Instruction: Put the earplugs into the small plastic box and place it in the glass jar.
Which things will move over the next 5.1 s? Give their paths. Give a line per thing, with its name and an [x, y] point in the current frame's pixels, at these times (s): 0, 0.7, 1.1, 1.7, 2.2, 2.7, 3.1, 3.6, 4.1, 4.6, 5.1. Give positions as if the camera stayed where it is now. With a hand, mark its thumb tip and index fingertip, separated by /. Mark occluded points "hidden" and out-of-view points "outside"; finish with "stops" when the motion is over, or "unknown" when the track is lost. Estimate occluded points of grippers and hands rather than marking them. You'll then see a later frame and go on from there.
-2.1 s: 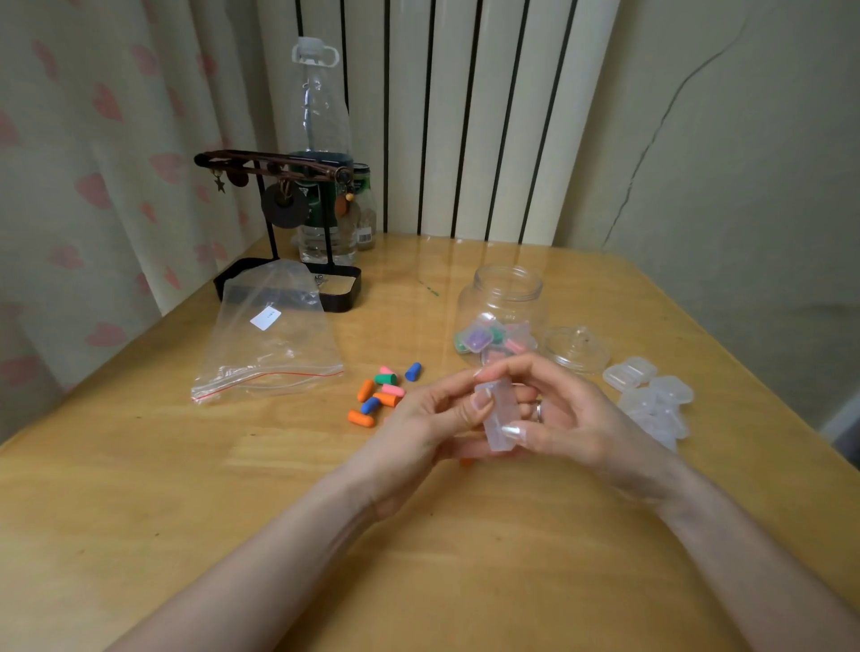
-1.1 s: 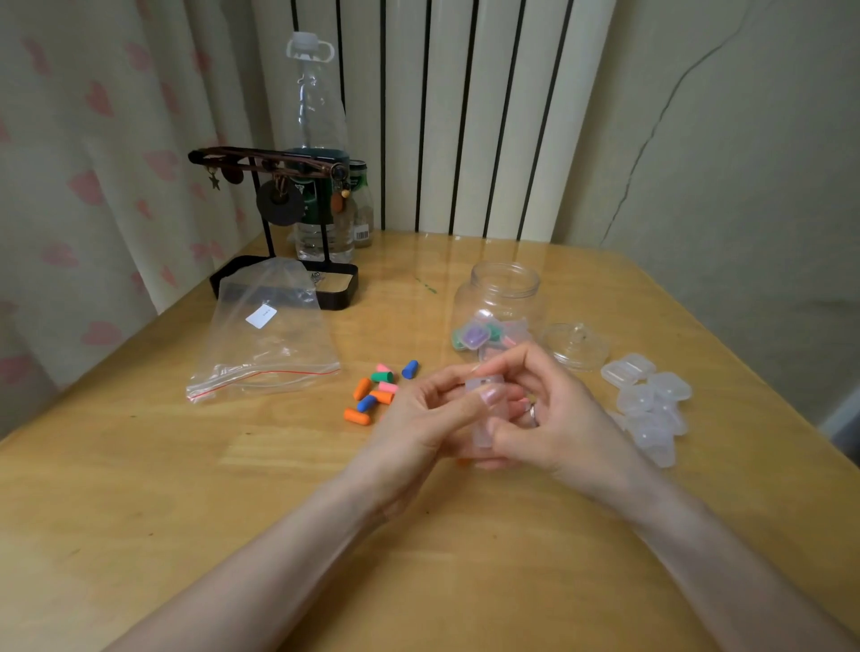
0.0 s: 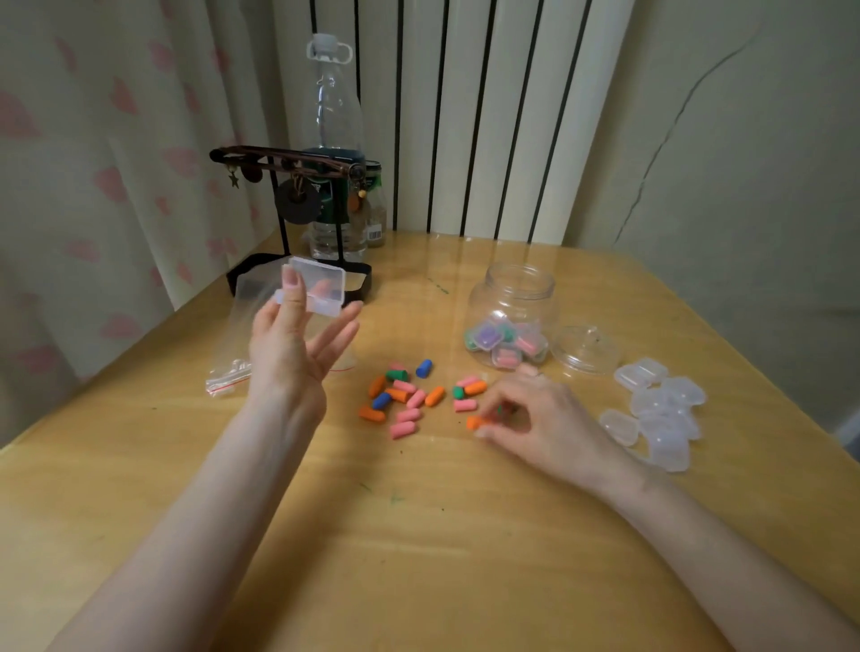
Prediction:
square clear plastic box: [312, 289] [364, 325] [405, 342] [475, 391] [477, 372] [477, 382] [533, 305] [493, 316] hidden hidden hidden
small clear plastic box: [619, 426] [619, 426] [619, 426] [619, 426] [619, 426] [619, 426] [619, 426] [619, 426] [492, 386] [492, 390] [500, 413]
orange foam earplug: [477, 422] [469, 368] [463, 332] [473, 384] [478, 376] hidden hidden hidden hidden hidden hidden
orange foam earplug: [435, 397] [432, 394] [455, 326] [481, 372] [478, 368] hidden hidden hidden hidden hidden hidden
left hand: [290, 265]/[303, 281] [362, 307]/[371, 323] [415, 348]/[405, 325] [501, 421]/[479, 346] [491, 397]/[483, 349] [482, 386]/[477, 387] [457, 340]/[449, 329] [438, 342]/[446, 351] [502, 398]/[512, 406] [494, 397]/[505, 369] [509, 425]/[512, 397]
right hand: [478, 430]/[482, 419] [432, 400]/[420, 388] [455, 347]/[460, 327] [474, 383]/[489, 364] [497, 354]/[496, 332] [480, 385]/[475, 363] [523, 309]/[536, 287] [582, 367]/[582, 351] [492, 409]/[466, 366] [502, 412]/[481, 363] [501, 441]/[496, 402]

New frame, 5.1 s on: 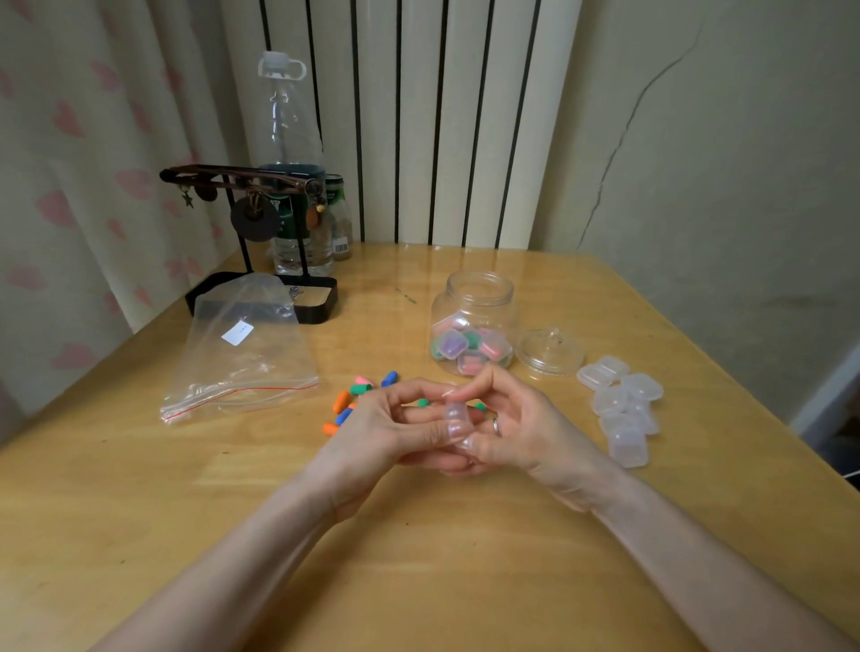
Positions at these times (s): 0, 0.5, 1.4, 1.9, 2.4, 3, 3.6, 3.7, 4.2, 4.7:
small clear plastic box: [458, 422] [466, 434] [456, 385] [360, 331] [364, 332] [413, 368] [421, 378] [416, 376] [421, 381] [411, 367]
pink foam earplug: hidden hidden hidden [436, 392] [432, 404] [433, 343] [420, 357] [412, 364] [419, 378] [409, 363]
pink foam earplug: [429, 415] [429, 415] [429, 415] [429, 415] [424, 416] [414, 348] [411, 373] stops
left hand: [466, 435]/[471, 405] [473, 447]/[482, 408] [426, 400]/[451, 367] [353, 330]/[358, 324] [355, 332]/[361, 323] [419, 378]/[413, 344] [434, 392]/[426, 357] [427, 385]/[417, 353] [432, 401]/[419, 365] [440, 383]/[421, 326]
right hand: [459, 450]/[455, 412] [470, 462]/[461, 422] [487, 367]/[469, 355] [442, 403]/[421, 380] [426, 412]/[428, 403] [421, 355]/[431, 343] [425, 361]/[430, 360] [421, 362]/[415, 366] [421, 379]/[428, 381] [424, 362]/[420, 367]

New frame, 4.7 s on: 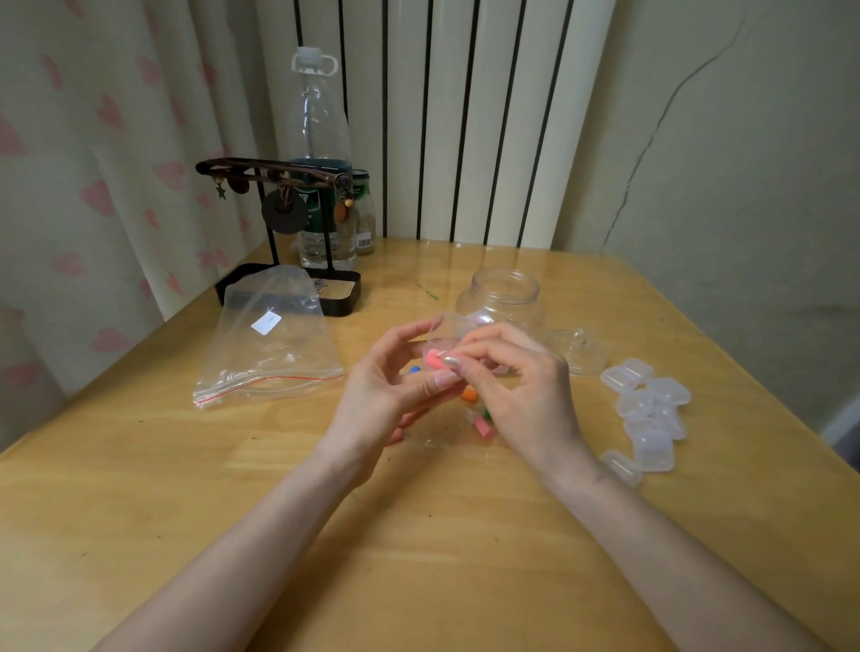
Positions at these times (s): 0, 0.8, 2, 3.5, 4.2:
small clear plastic box: [441, 360] [451, 372] [507, 322] stops
small clear plastic box: [621, 468] [621, 468] [504, 411] [486, 405] [486, 412]
left hand: [468, 378]/[449, 320] [469, 365]/[440, 363] [488, 410]/[498, 384] [482, 408]/[506, 374] [494, 422]/[487, 394]
right hand: [452, 357]/[446, 361] [442, 372]/[437, 356] [493, 437]/[495, 397] [490, 409]/[471, 384] [484, 435]/[462, 399]

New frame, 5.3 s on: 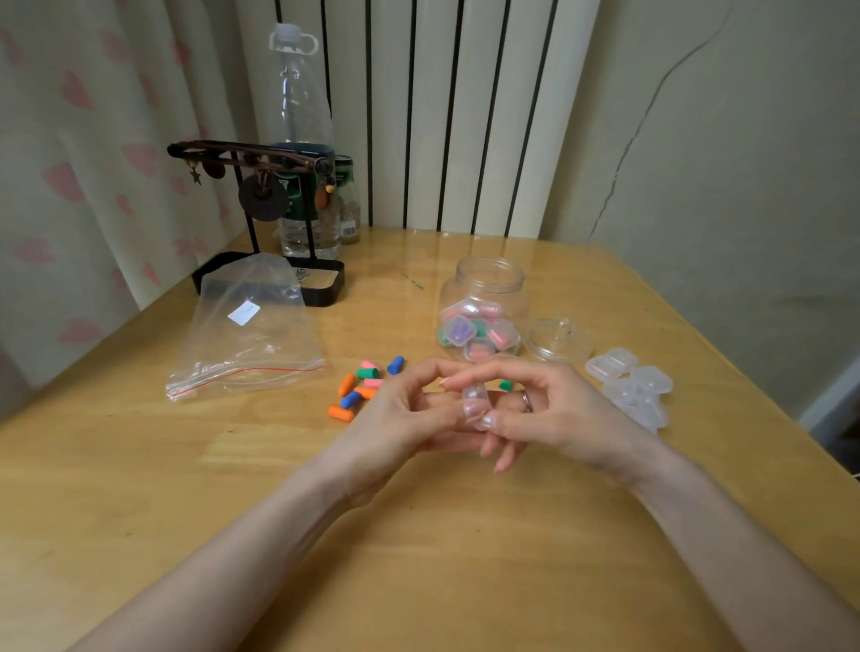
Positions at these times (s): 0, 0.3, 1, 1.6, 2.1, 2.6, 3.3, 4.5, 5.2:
small clear plastic box: [476, 406] [483, 409] [473, 367] [435, 339] [460, 362] [469, 390] [461, 380] [448, 408] [491, 308]
pink foam earplug: hidden hidden [504, 432] [495, 379] [489, 336] [471, 395] [461, 390] [450, 414] hidden
pink foam earplug: hidden hidden [506, 397] [503, 395] [505, 338] [477, 373] [454, 370] [444, 399] hidden
left hand: [483, 408]/[490, 385] [486, 413]/[495, 384] [454, 370]/[474, 349] [421, 345]/[437, 319] [447, 373]/[468, 342] [452, 378]/[492, 367] [454, 367]/[484, 363] [469, 394]/[475, 412] [420, 364]/[424, 356]
right hand: [479, 424]/[443, 390] [484, 427]/[450, 385] [525, 371]/[504, 346] [493, 401]/[500, 395] [490, 348]/[500, 338] [480, 378]/[475, 371] [466, 383]/[469, 379] [431, 441]/[430, 388] [598, 320]/[612, 319]

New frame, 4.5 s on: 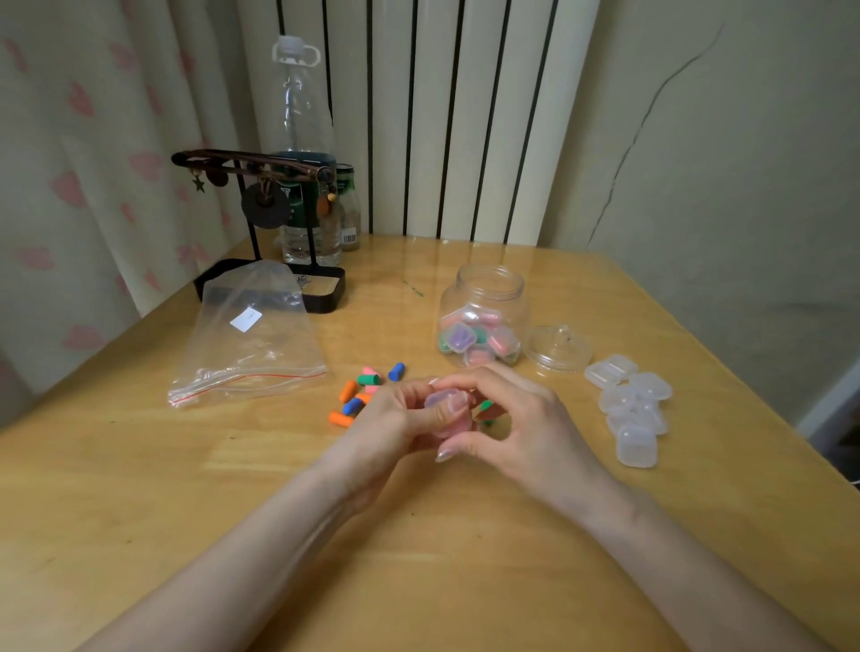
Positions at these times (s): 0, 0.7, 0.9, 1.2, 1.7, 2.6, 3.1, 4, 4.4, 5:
small clear plastic box: [449, 413] [491, 314] [491, 314] [491, 314] hidden hidden hidden hidden hidden hidden
small clear plastic box: [602, 375] [602, 375] [603, 375] [577, 344] [457, 403] [486, 423] [484, 393] [441, 357] [444, 356] [470, 405]
green foam earplug: [488, 411] [488, 411] [488, 411] [488, 411] hidden hidden hidden hidden [512, 402] [472, 414]
green foam earplug: [512, 390] [512, 390] [512, 390] [512, 390] [512, 390] [512, 390] [512, 390] [509, 388] [509, 397] [465, 401]
left hand: [469, 399]/[475, 418] [421, 369]/[424, 361] [426, 382]/[430, 372] [428, 376]/[435, 376] [460, 390]/[480, 401] [488, 421]/[503, 404] [457, 395]/[476, 378] [433, 365]/[440, 336] [434, 374]/[444, 336] [456, 391]/[485, 371]
right hand: [432, 446]/[431, 393] [596, 326]/[610, 325] [578, 373]/[597, 365] [559, 358]/[568, 335] [453, 436]/[447, 379] [480, 445]/[458, 417] [515, 387]/[489, 361] [501, 398]/[504, 388] [514, 407]/[505, 397] [478, 414]/[470, 402]

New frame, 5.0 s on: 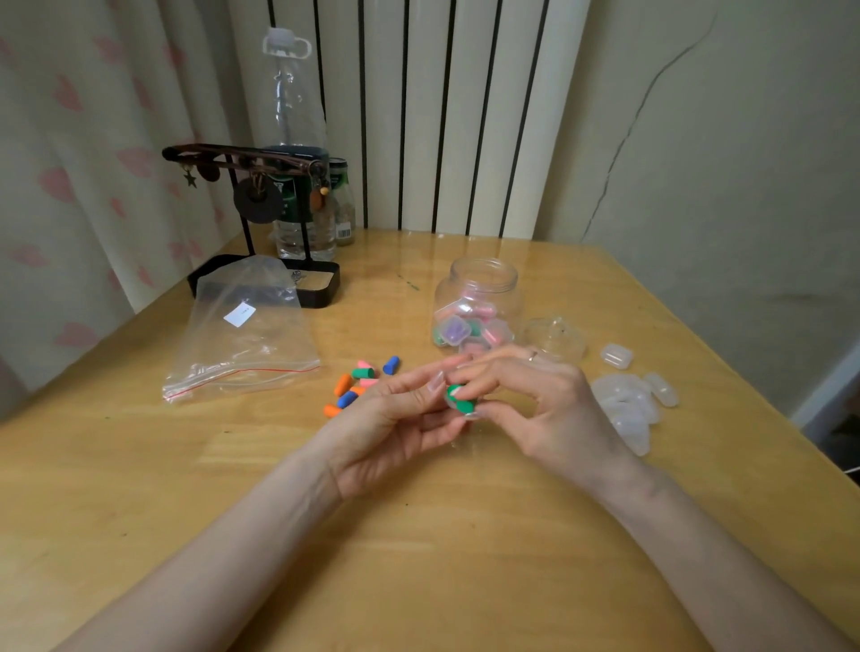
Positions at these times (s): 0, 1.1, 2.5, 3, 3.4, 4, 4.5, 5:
small clear plastic box: [461, 395] [471, 393] [439, 387] [497, 264] [488, 312] stops
small clear plastic box: [615, 355] [615, 355] [615, 355] [612, 353] [611, 352] [473, 379] [467, 384] [467, 391]
green foam earplug: [464, 405] [465, 394] [444, 396] [495, 267] [485, 313] stops
green foam earplug: [457, 393] [473, 379] [440, 387] [500, 260] [492, 310] stops
left hand: [448, 382]/[478, 362] [451, 383]/[484, 369] [453, 381]/[467, 395] [421, 363]/[423, 348] [436, 377]/[442, 365] [457, 380]/[455, 370] [487, 409]/[483, 350] [466, 394]/[482, 367]
right hand: [470, 406]/[462, 394] [482, 376]/[482, 373] [435, 415]/[430, 352] [495, 260]/[512, 222] [597, 366]/[602, 346] [472, 406]/[452, 364] [484, 384]/[473, 367] [475, 415]/[455, 366]

